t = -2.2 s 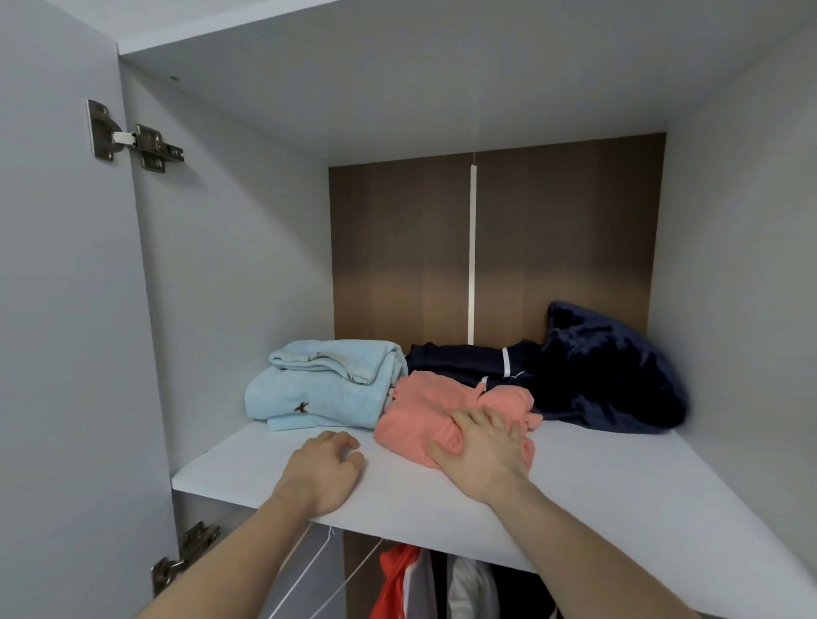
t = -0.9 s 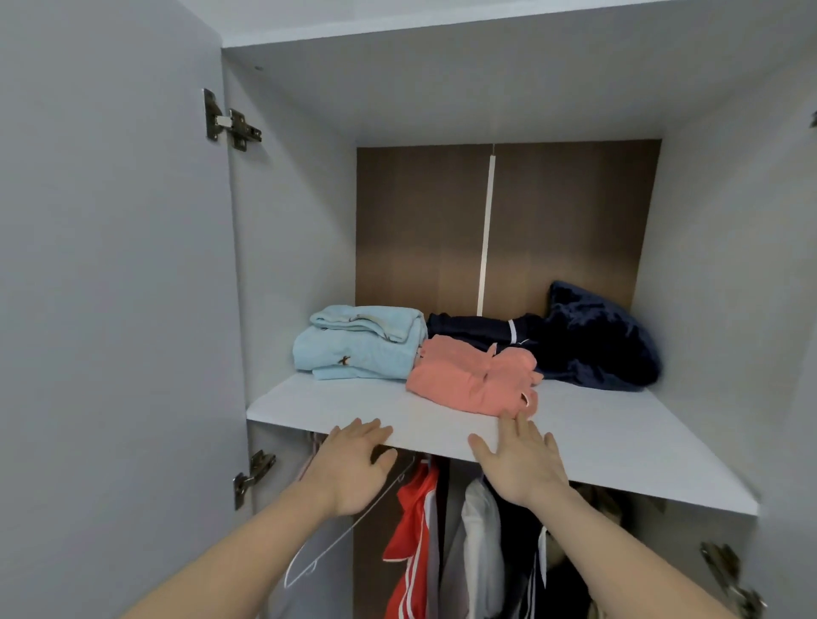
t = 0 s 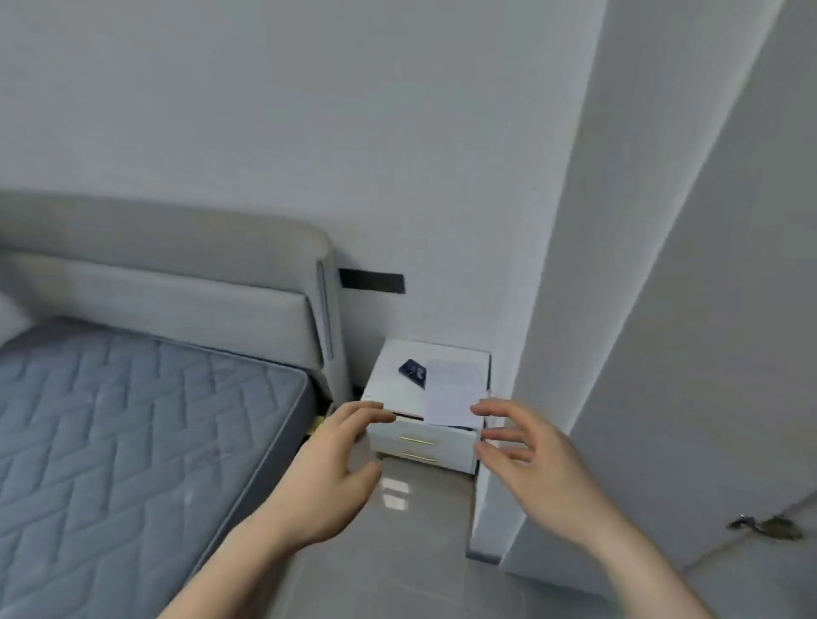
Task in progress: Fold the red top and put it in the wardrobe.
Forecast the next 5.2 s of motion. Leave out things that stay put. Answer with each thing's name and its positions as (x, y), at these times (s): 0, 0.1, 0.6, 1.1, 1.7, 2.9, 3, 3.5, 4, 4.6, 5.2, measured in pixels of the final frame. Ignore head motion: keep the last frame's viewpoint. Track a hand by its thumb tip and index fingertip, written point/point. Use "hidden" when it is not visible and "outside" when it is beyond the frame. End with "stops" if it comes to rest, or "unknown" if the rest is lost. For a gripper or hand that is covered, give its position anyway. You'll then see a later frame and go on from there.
left hand: (364, 467)/(391, 424) (271, 502)/(294, 451) outside unknown
right hand: (471, 442)/(467, 411) (382, 455)/(372, 423) outside outside outside outside outside outside outside outside unknown

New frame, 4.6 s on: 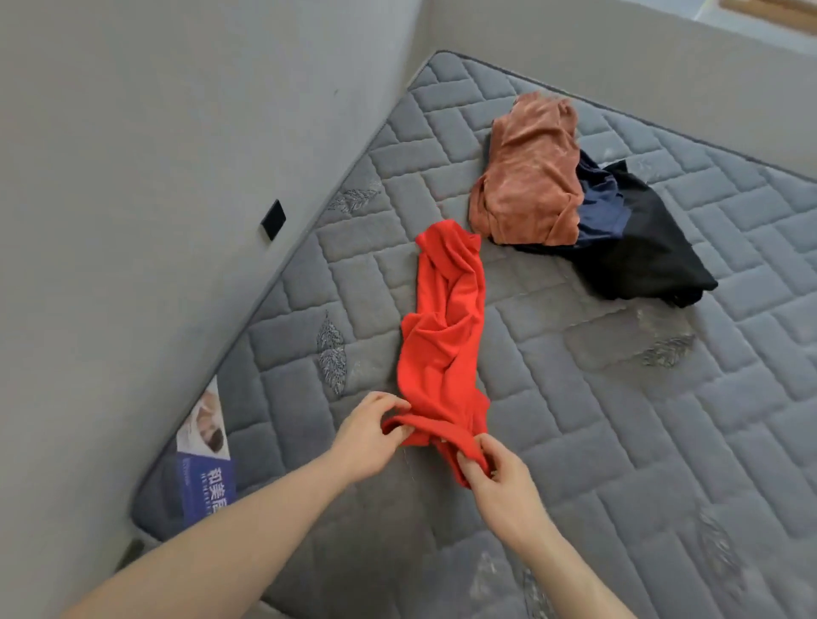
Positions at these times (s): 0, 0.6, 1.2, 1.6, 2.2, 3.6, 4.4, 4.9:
red polo shirt: (443, 351) outside hidden outside outside outside outside (517, 457)
left hand: (408, 434)/(411, 415) outside outside outside unknown
right hand: (465, 460)/(474, 477) outside unknown

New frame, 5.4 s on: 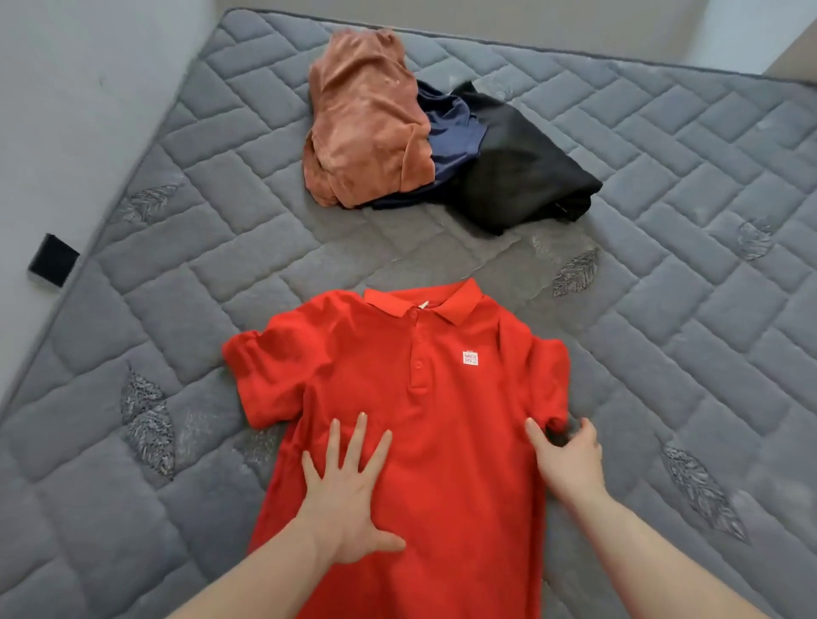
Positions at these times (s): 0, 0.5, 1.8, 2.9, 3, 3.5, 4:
red polo shirt: (415, 459) (412, 459) (407, 480) (408, 515) (402, 517) (421, 530) (431, 533)
left hand: (408, 538)/(388, 425) (364, 429)/(355, 388) (273, 352)/(268, 333) (317, 503)/(320, 459) (299, 543)/(288, 490) outside outside
right hand: (523, 425)/(578, 424) (567, 384)/(574, 388) (509, 515)/(516, 478) (469, 458)/(470, 422) (453, 509)/(452, 444) outside outside

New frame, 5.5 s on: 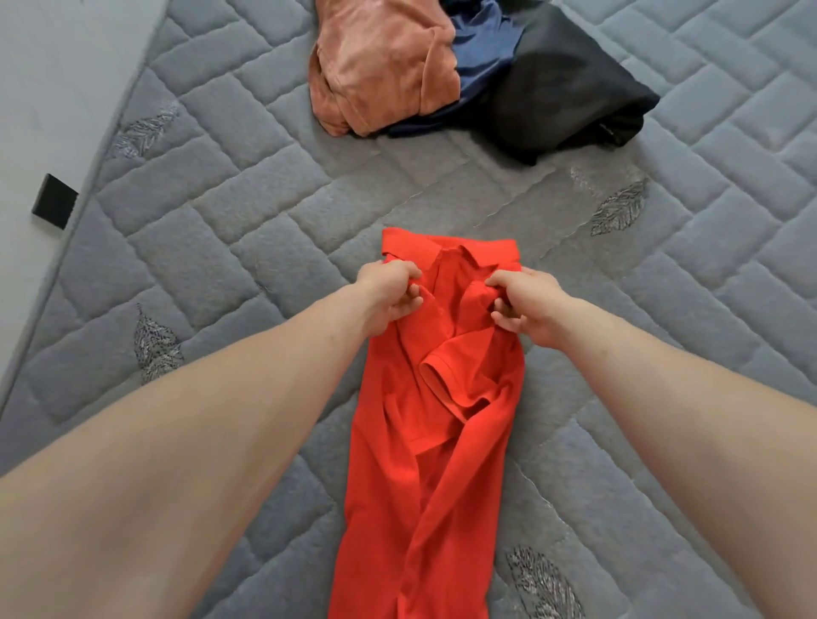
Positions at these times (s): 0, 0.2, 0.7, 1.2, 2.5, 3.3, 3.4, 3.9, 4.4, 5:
red polo shirt: (434, 434) (436, 430) (427, 502) (426, 513) (428, 518) (435, 420) (435, 419) (438, 434) (435, 479) (430, 513)
left hand: (419, 271)/(414, 267) (399, 274)/(411, 265) (362, 417)/(398, 406) (381, 513)/(407, 461) outside (394, 364)/(366, 347) (394, 373)/(350, 331) (407, 379)/(406, 391) (410, 437)/(423, 401) (378, 447)/(367, 416)
right hand: (485, 279)/(493, 275) (525, 271)/(513, 266) (550, 437)/(513, 429) (497, 503)/(494, 446) outside (493, 397)/(525, 363) (484, 395)/(514, 353) (493, 391)/(491, 400) (457, 476)/(488, 413) (471, 506)/(485, 481)

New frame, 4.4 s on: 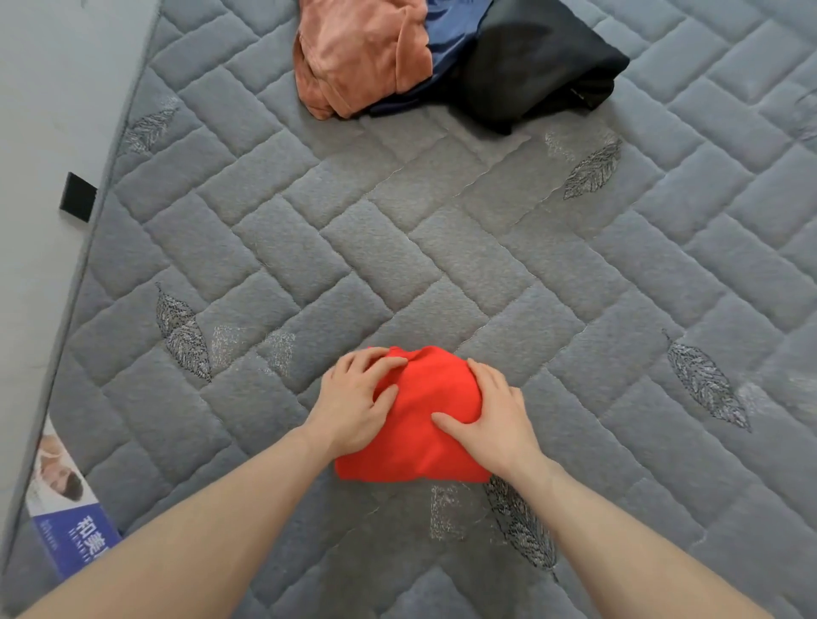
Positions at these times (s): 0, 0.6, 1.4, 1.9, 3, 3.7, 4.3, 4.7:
red polo shirt: (416, 419) (413, 447) hidden hidden hidden hidden hidden hidden
left hand: (393, 384)/(404, 354) (367, 394)/(358, 370) outside unknown
right hand: (435, 415)/(465, 363) (447, 439)/(460, 419) unknown

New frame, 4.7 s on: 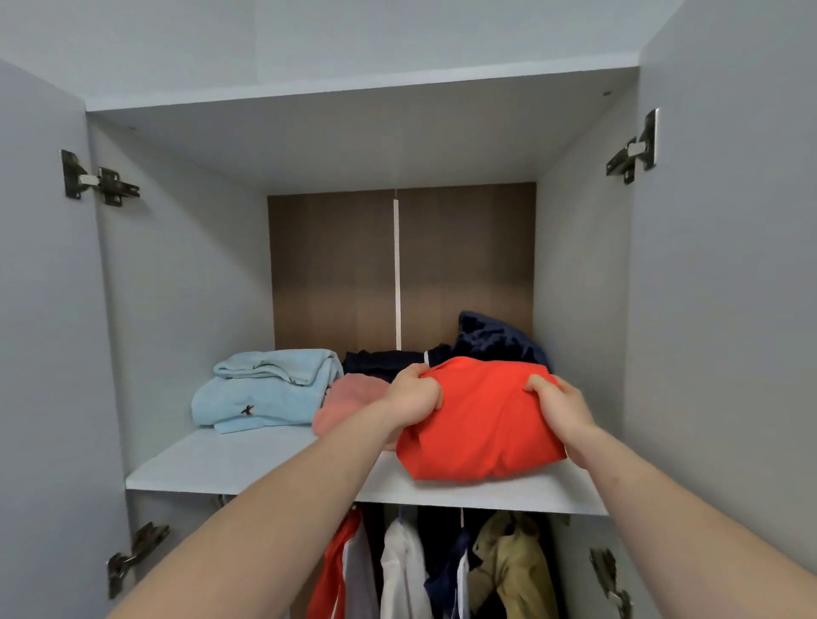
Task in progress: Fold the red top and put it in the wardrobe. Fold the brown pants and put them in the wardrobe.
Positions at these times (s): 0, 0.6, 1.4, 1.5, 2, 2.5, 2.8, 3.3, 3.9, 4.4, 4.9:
red polo shirt: (483, 420) (492, 427) (503, 421) (502, 420) (504, 420) (511, 422) (511, 422) hidden hidden hidden hidden
left hand: (434, 408)/(431, 372) (445, 403)/(452, 407) (413, 435)/(411, 399) (413, 435)/(416, 395) (410, 446)/(412, 407) (402, 470)/(399, 445) (345, 545)/(351, 504) unknown
right hand: (524, 383)/(520, 385) (517, 400)/(547, 370) (478, 421)/(490, 402) (474, 429)/(482, 405) (461, 441)/(478, 418) (455, 450)/(477, 415) (393, 494)/(421, 448) outside unknown

